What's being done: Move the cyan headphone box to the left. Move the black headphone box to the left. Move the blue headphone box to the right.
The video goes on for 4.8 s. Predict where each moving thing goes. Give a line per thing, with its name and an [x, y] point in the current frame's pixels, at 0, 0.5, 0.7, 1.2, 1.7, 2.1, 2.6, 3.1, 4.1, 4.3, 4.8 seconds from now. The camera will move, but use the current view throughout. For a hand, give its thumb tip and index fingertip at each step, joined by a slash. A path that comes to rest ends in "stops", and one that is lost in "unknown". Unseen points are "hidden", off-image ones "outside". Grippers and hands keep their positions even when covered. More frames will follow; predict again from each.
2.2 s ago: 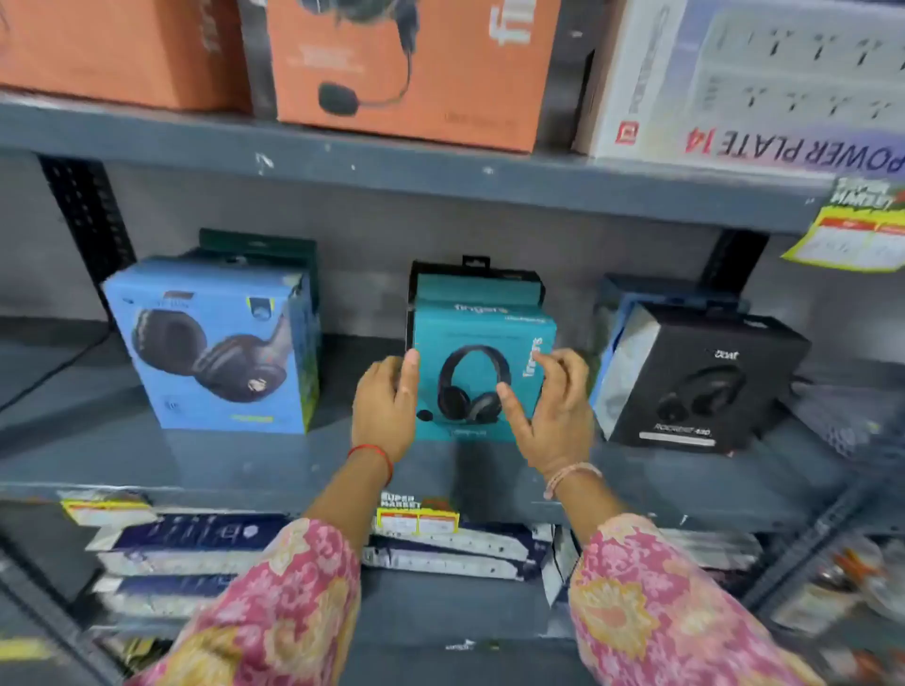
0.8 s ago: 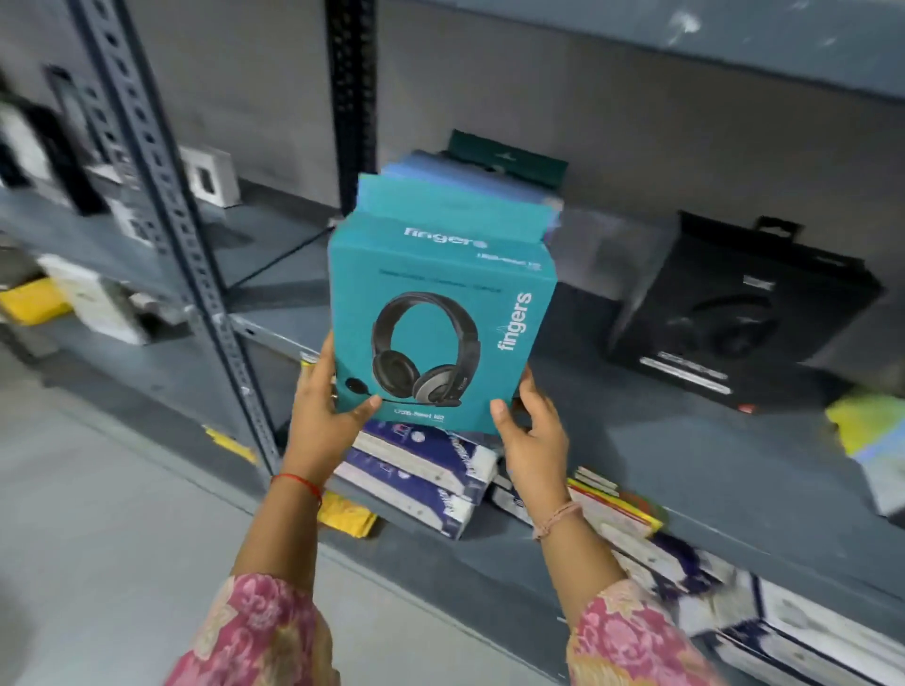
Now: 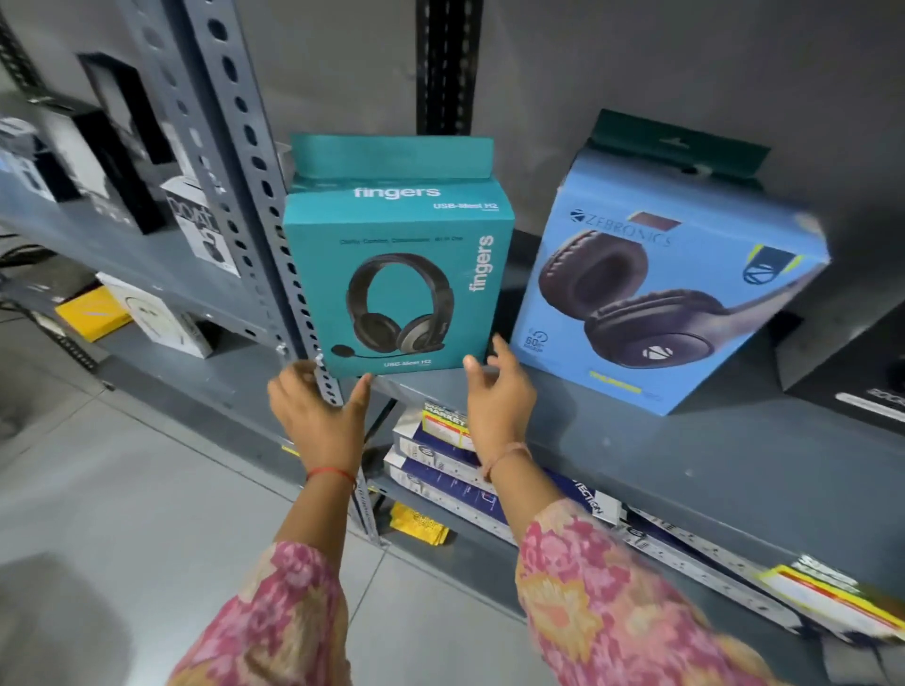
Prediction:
blue Zebronics headphone box: [665, 290] [665, 290] [665, 290] [665, 290] [665, 290] [665, 290] [665, 290] [646, 288] outside outside outside
left hand: [368, 373]/[326, 368] [759, 475]/[737, 437] outside outside outside outside/[892, 400] [752, 468]/[723, 450] [608, 456]/[532, 397] outside/[885, 564] outside outside
right hand: [469, 356]/[492, 333] [845, 516]/[861, 484] outside outside outside outside outside [636, 388]/[695, 317] outside outside outside

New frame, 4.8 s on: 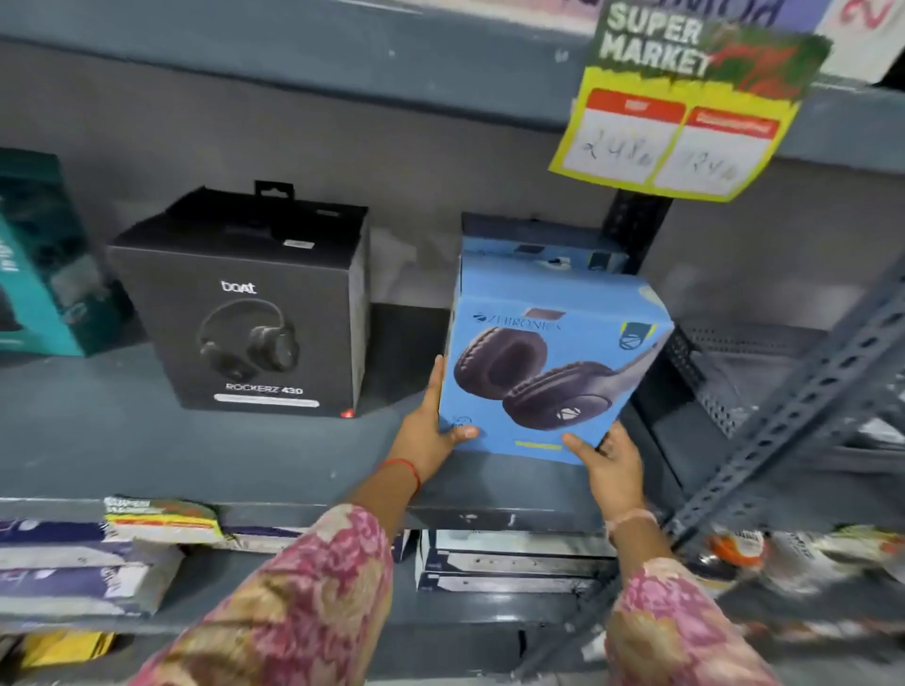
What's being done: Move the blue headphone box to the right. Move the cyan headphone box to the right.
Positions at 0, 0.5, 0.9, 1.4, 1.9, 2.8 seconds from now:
left hand: [477, 428]/[441, 357] [420, 439]/[397, 406] [89, 452]/[76, 440] outside outside outside
right hand: [562, 439]/[573, 413] [506, 461]/[551, 436] [140, 495]/[160, 421] outside outside outside/[92, 314]

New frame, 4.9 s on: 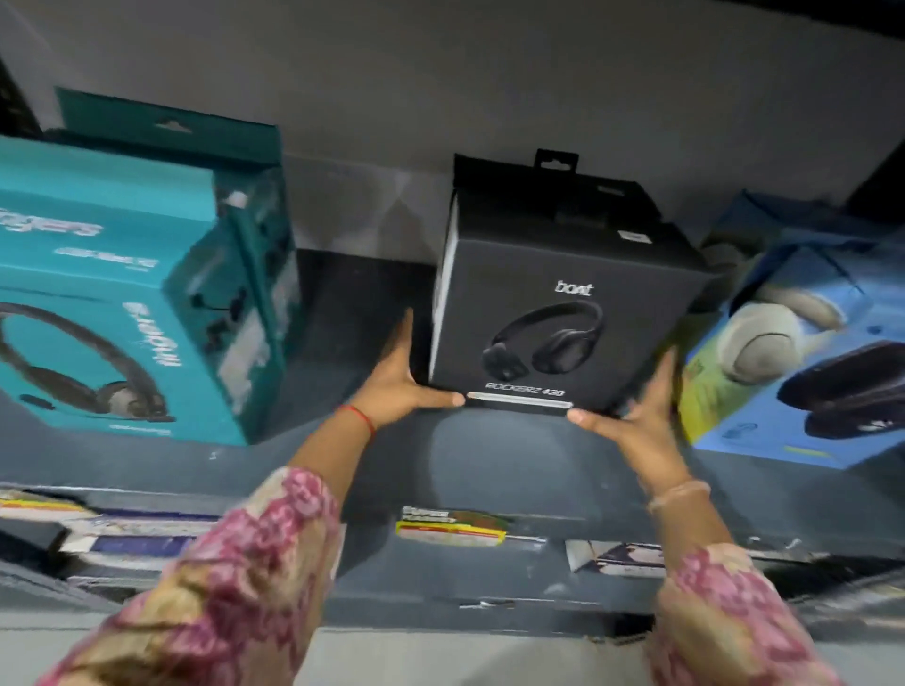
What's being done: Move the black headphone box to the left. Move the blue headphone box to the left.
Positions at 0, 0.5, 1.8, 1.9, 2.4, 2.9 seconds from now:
black boAt headphone box: [552, 322] [532, 345] [506, 370] stops
blue Zebronics headphone box: [809, 368] [809, 368] [824, 370] [809, 370] [820, 383] [834, 396]
left hand: [459, 403]/[410, 311] [439, 430]/[445, 368] [756, 450]/[675, 355] [759, 445]/[689, 345] [757, 465]/[725, 393] [770, 477]/[715, 388]
right hand: [567, 415]/[649, 342] [559, 437]/[568, 390] [827, 455]/[856, 389] [824, 450]/[817, 399] [853, 473]/[840, 421] [862, 477]/[848, 422]

